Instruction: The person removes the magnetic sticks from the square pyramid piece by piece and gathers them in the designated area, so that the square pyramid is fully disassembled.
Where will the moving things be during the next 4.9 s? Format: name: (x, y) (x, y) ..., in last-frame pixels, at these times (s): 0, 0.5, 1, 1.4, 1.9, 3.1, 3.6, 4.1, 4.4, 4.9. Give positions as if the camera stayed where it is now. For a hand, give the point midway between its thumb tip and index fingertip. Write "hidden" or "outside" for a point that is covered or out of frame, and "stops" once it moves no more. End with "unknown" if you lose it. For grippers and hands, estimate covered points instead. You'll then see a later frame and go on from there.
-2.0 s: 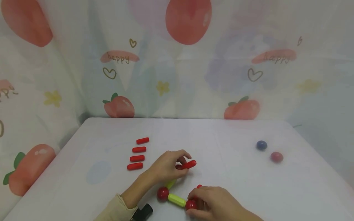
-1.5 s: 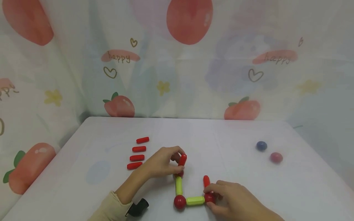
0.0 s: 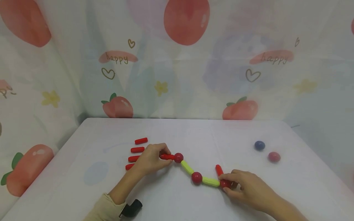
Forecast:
red magnetic stick: (167, 157) (164, 154) (139, 142) (123, 143) (127, 144) stops
red magnetic ball: (179, 158) (176, 161) (176, 161) (176, 161) (176, 161) (175, 161) (192, 160) (201, 165) (204, 168) (205, 175)
yellow-green magnetic stick: (187, 168) (186, 168) (186, 168) (186, 168) (186, 168) (186, 169) (187, 172) (193, 172) (194, 175) (192, 177)
red magnetic ball: (196, 178) (197, 176) (197, 176) (197, 176) (197, 176) (197, 177) (182, 183) (182, 185) (183, 187) hidden
yellow-green magnetic stick: (211, 182) (211, 180) (211, 180) (211, 180) (211, 180) (211, 178) (196, 181) stops
red magnetic ball: (225, 184) (225, 184) (225, 184) (225, 184) (225, 184) (224, 178) (209, 179) (208, 177) (208, 179) hidden
red magnetic stick: (220, 171) (220, 171) (220, 171) (220, 171) (220, 171) (217, 166) (201, 167) (200, 167) stops
left hand: (178, 158) (173, 155) (151, 143) (134, 143) (135, 142) (184, 163) (198, 160) (207, 166) (206, 169) (202, 176)
right hand: (226, 187) (226, 187) (226, 186) (227, 186) (227, 186) (226, 181) (212, 180) (206, 169) (208, 169) (211, 177)

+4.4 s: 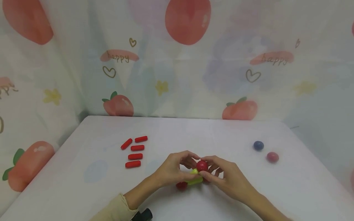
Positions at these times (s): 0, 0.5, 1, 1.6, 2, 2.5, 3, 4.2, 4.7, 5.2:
red magnetic ball: (202, 166) (204, 173) (205, 176) (206, 180) (224, 172) (244, 159) (256, 154) stops
yellow-green magnetic stick: (193, 173) (191, 175) (191, 176) (191, 175) (191, 174) (192, 174) (192, 175) (195, 174) (185, 169) (178, 174)
red magnetic ball: (181, 185) hidden hidden hidden hidden hidden hidden (185, 185) (189, 179) (190, 180)
yellow-green magnetic stick: (195, 181) (194, 180) (196, 180) (195, 180) (196, 179) (197, 180) (197, 178) (200, 179) (203, 179) (204, 179)
red magnetic ball: (207, 177) hidden hidden hidden (206, 178) (207, 177) (207, 177) (210, 177) (216, 178) (217, 178)
red magnetic stick: (198, 166) (197, 165) (197, 166) (198, 167) (199, 167) (198, 167) (199, 167) (200, 166) (207, 167) (208, 166)
left hand: (205, 168) (201, 175) (201, 177) (201, 176) (201, 176) (201, 176) (202, 176) (203, 176) (192, 169) (185, 176)
right hand: (206, 168) (209, 176) (210, 178) (211, 182) (229, 174) (249, 160) (261, 155) (208, 179) (216, 181) (217, 182)

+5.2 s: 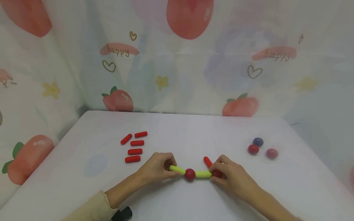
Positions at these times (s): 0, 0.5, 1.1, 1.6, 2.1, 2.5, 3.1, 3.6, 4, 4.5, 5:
yellow-green magnetic stick: (178, 169) (175, 168) (176, 171) (178, 172) (180, 172) (173, 160) (126, 149) (117, 151) (118, 153) stops
red magnetic ball: (190, 175) (188, 171) (189, 171) (192, 172) (193, 174) (193, 178) (194, 178) (194, 178) (194, 178) (191, 174) (195, 159)
yellow-green magnetic stick: (204, 174) (201, 174) (202, 173) (205, 174) (203, 176) (204, 179) (206, 179) (206, 179) (206, 179) (201, 177) (195, 169)
red magnetic ball: (217, 174) (215, 176) (216, 174) hidden hidden hidden hidden hidden hidden hidden (195, 177)
red magnetic stick: (208, 162) (207, 163) (207, 162) hidden hidden hidden hidden hidden hidden hidden (190, 158)
left hand: (184, 171) (182, 170) (183, 173) (185, 174) (187, 174) (180, 162) (136, 150) (125, 152) (126, 153) (145, 150) (197, 166)
right hand: (216, 177) (214, 178) (216, 174) (203, 174) (198, 176) (198, 179) (200, 178) (200, 178) (200, 178) (196, 176) (200, 160)

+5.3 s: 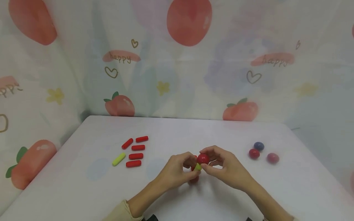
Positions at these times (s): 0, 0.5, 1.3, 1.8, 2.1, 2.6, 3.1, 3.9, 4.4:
red magnetic ball: (202, 160) (205, 164) (223, 163) (260, 155) (267, 164) (264, 164) (265, 164) stops
yellow-green magnetic stick: (197, 168) (193, 169) (189, 162) (189, 162) (189, 162) (190, 164) (192, 167) (191, 169) (190, 172)
red magnetic ball: (194, 179) (189, 178) (183, 176) (183, 176) (183, 176) (184, 178) (190, 183) (195, 183) (200, 182)
red magnetic stick: (194, 163) (194, 165) (194, 167) (194, 167) (194, 168) (196, 170) (199, 174) (199, 174) (199, 169)
left hand: (205, 169) (203, 170) (199, 164) (199, 163) (199, 164) (199, 165) (200, 166) (199, 170) (198, 175)
right hand: (207, 161) (210, 167) (227, 165) (263, 158) (270, 163) (268, 163) (246, 165) (201, 185) (205, 184)

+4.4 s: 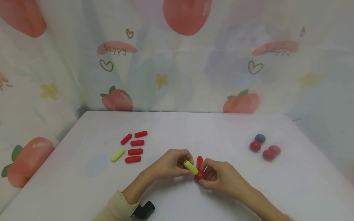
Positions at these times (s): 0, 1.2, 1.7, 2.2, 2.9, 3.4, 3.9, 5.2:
yellow-green magnetic stick: (191, 167) (121, 163) (116, 165) (115, 166) (114, 168) (114, 168) (114, 168) hidden
red magnetic ball: (201, 176) (199, 178) (200, 177) (206, 174) (204, 178) (207, 179) (208, 179) (255, 160)
red magnetic stick: (200, 163) (198, 165) (199, 165) (195, 165) (190, 172) (192, 173) (192, 174) (130, 171)
left hand: (199, 169) (132, 163) (124, 167) (133, 159) (188, 169) (202, 174) (202, 175) (141, 173)
right hand: (206, 178) (205, 180) (206, 180) (209, 176) (210, 180) (213, 180) (213, 181) (259, 161)

